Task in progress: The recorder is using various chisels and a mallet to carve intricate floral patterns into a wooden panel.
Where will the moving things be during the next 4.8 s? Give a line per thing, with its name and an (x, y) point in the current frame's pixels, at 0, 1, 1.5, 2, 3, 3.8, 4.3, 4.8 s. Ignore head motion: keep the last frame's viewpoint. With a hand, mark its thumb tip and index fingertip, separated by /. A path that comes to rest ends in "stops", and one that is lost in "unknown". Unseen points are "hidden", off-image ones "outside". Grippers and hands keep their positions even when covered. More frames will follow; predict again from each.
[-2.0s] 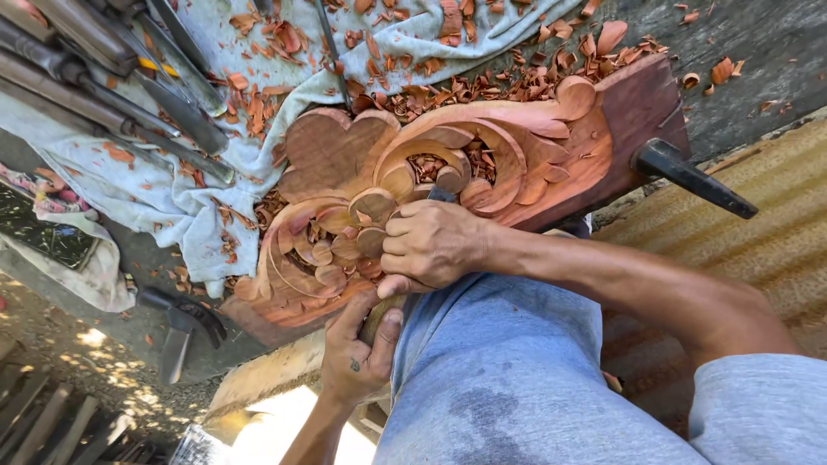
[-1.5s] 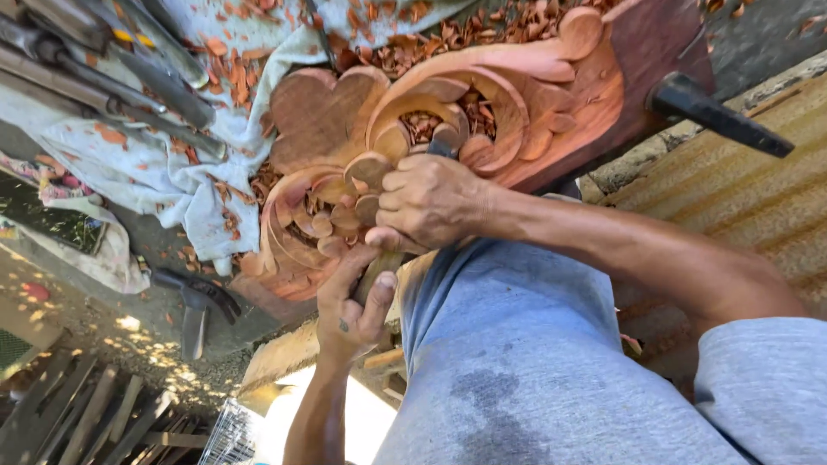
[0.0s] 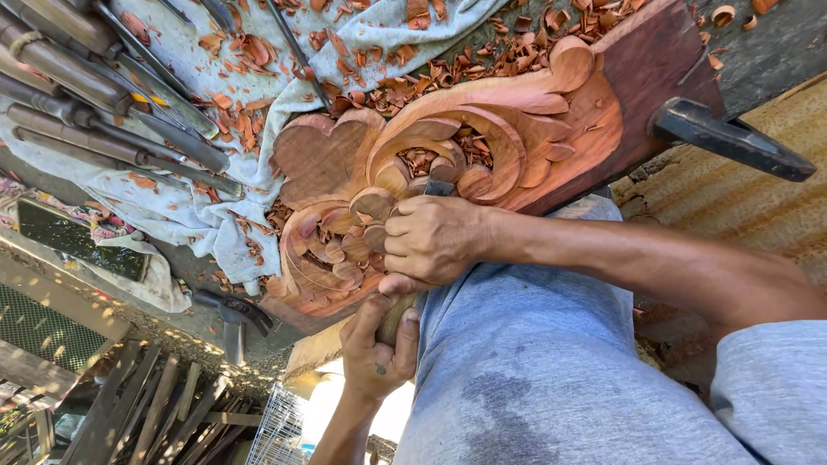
left hand: (409, 312)/(399, 299) (367, 367)/(363, 358) (407, 311)/(400, 297) (413, 304)/(404, 287) (406, 310)/(396, 296) (420, 308)/(410, 292) (422, 300)/(411, 291) (423, 310)/(412, 293)
right hand: (388, 294)/(414, 262) (375, 270)/(411, 260) (385, 299)/(411, 265) (387, 290)/(416, 262) (376, 265)/(411, 251) (387, 278)/(415, 257) (394, 260)/(425, 251) (392, 277)/(420, 256)

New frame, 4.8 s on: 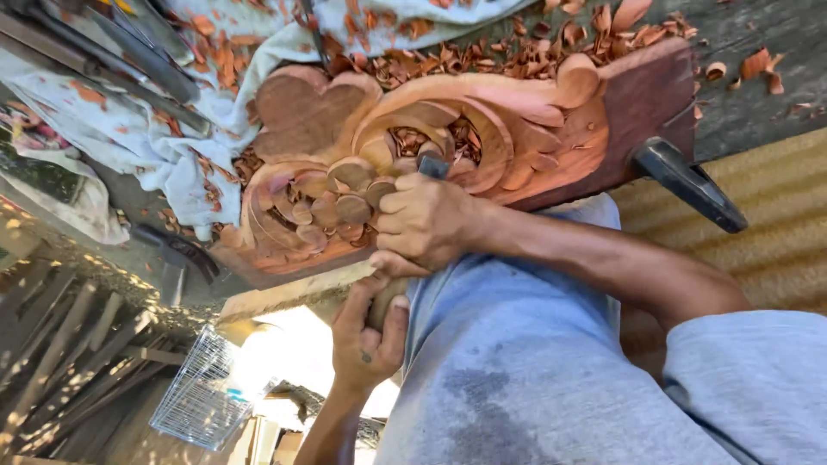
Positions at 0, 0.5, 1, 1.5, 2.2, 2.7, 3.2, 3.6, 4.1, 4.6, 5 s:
wide chisel with wooden handle: (403, 243) (408, 252) (412, 255) (404, 257) (412, 278) (397, 257) (402, 249) (404, 246) (404, 245) (407, 245) (395, 256)
left hand: (402, 305)/(392, 286) (411, 301)/(401, 284) (414, 343)/(395, 350) (389, 377)/(391, 379) (398, 334)/(382, 298) (406, 307)/(380, 284) (404, 292)/(396, 271) (406, 294)/(398, 275) (410, 295)/(401, 275) (414, 288)/(408, 271) (371, 352)/(379, 351)
right hand: (376, 267)/(406, 249) (380, 261)/(411, 249) (387, 257)/(414, 250) (382, 242)/(410, 236) (389, 308)/(419, 277) (358, 289)/(393, 256) (362, 269)/(395, 252) (364, 262)/(397, 253) (368, 262)/(401, 250) (370, 262)/(400, 251) (368, 254)/(399, 245)

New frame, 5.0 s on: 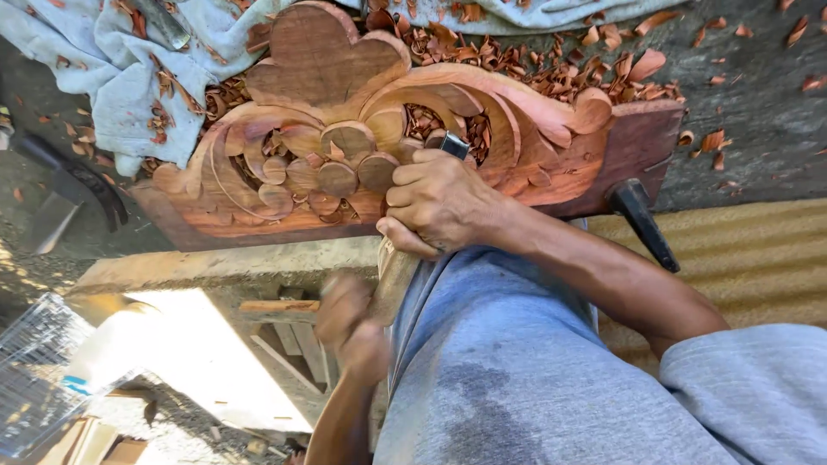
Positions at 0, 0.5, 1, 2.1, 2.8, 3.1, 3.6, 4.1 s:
wide chisel with wooden handle: (411, 235) (423, 240) (423, 244) (456, 275) (427, 241) (431, 234) (432, 229) (428, 239)
left hand: (364, 330)/(364, 331) (395, 328)/(384, 332) (413, 321)/(395, 335) (452, 315)/(432, 302) (429, 290)/(425, 270) (433, 287)/(429, 270) (434, 281)/(428, 273) (428, 287)/(424, 271)
right hand: (384, 225)/(417, 225) (399, 232)/(428, 231) (400, 229)/(429, 223) (434, 275)/(469, 265) (401, 260)/(430, 244) (403, 253)/(432, 239) (398, 241)/(431, 230) (404, 254)/(435, 238)

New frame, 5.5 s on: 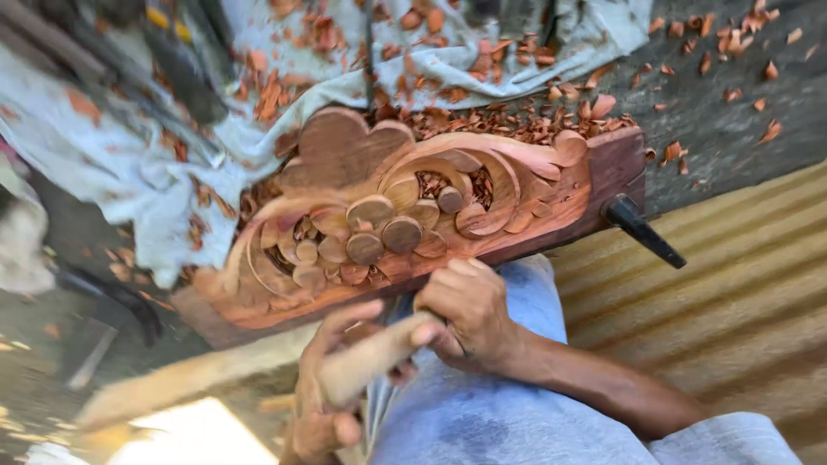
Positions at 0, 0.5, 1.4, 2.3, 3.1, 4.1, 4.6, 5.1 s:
wide chisel with wooden handle: (407, 338) (572, 224) (564, 195) (266, 389) (270, 426) (435, 366) (435, 347) (427, 346)
left hand: (344, 429)/(377, 311) (611, 271)/(563, 195) (562, 187)/(562, 155) (211, 435)/(284, 364) outside/(285, 401) (450, 415)/(431, 376) (455, 391)/(435, 360) (451, 390)/(436, 363)
right hand: (411, 339)/(431, 313) (568, 247)/(568, 253) (664, 203)/(676, 206) (668, 222)/(681, 220) (479, 271)/(495, 234) (422, 406)/(437, 363) (418, 374)/(434, 351) (401, 373)/(423, 353)

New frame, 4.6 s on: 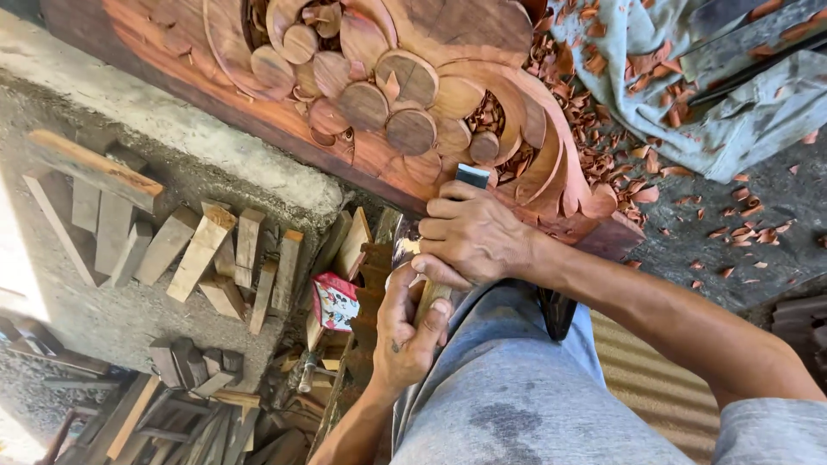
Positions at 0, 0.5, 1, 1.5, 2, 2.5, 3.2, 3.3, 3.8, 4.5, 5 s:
wide chisel with wooden handle: (447, 252) (446, 248) (381, 230) (294, 114) (459, 287) (464, 268) (471, 263) (473, 258) (469, 265) (473, 260) (475, 257)
left hand: (442, 304)/(428, 262) (439, 300)/(428, 265) (349, 291)/(362, 237) (287, 206)/(266, 121) (433, 315)/(447, 273) (460, 312)/(458, 279) (477, 303)/(479, 288) (479, 303)/(480, 288) (468, 332)/(460, 335) (478, 312)/(475, 288) (476, 308)/(472, 288)
right hand: (417, 268)/(444, 256) (413, 259)/(443, 253) (508, 210)/(536, 160) (447, 267)/(457, 236) (448, 311)/(454, 258) (448, 309)/(467, 266) (440, 283)/(465, 270) (440, 284)/(465, 270) (439, 272)/(465, 264) (442, 286)/(464, 267) (439, 278)/(463, 264)

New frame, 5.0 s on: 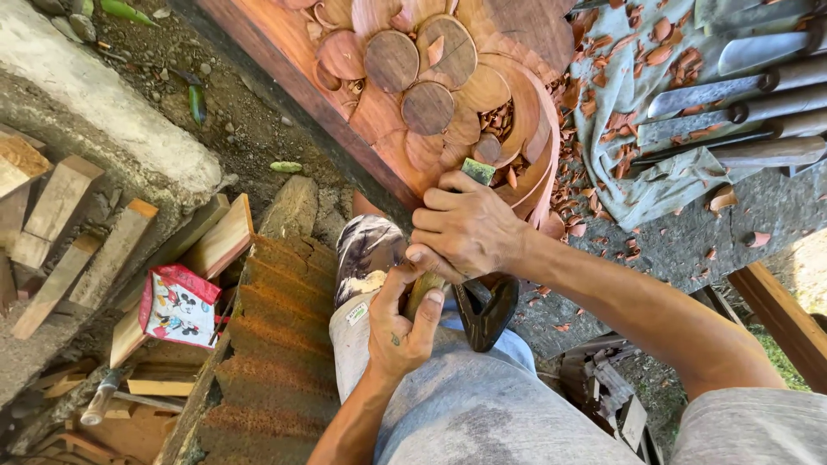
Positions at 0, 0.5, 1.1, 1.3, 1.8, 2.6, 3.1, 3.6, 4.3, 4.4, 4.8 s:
wide chisel with wooden handle: (446, 240) (441, 244) (445, 238) (445, 237) (440, 234) (438, 218) (443, 213) (438, 226) (440, 215) (435, 213) (442, 204)
left hand: (433, 293)/(430, 274) (405, 331)/(392, 328) (427, 293)/(424, 269) (428, 291)/(423, 265) (365, 318)/(362, 330) (422, 267)/(422, 236) (422, 261)/(420, 232) (332, 327)/(326, 341) (426, 262)/(418, 222) (418, 270)/(413, 230) (419, 257)/(412, 243)
right hand: (408, 255)/(433, 245) (413, 247)/(437, 243) (409, 264)/(449, 242) (410, 267)/(451, 238) (405, 249)/(452, 224) (439, 276)/(444, 213) (440, 266)/(448, 210) (432, 262)/(449, 206) (427, 265)/(432, 213) (427, 272)/(434, 215) (414, 228)/(442, 208)

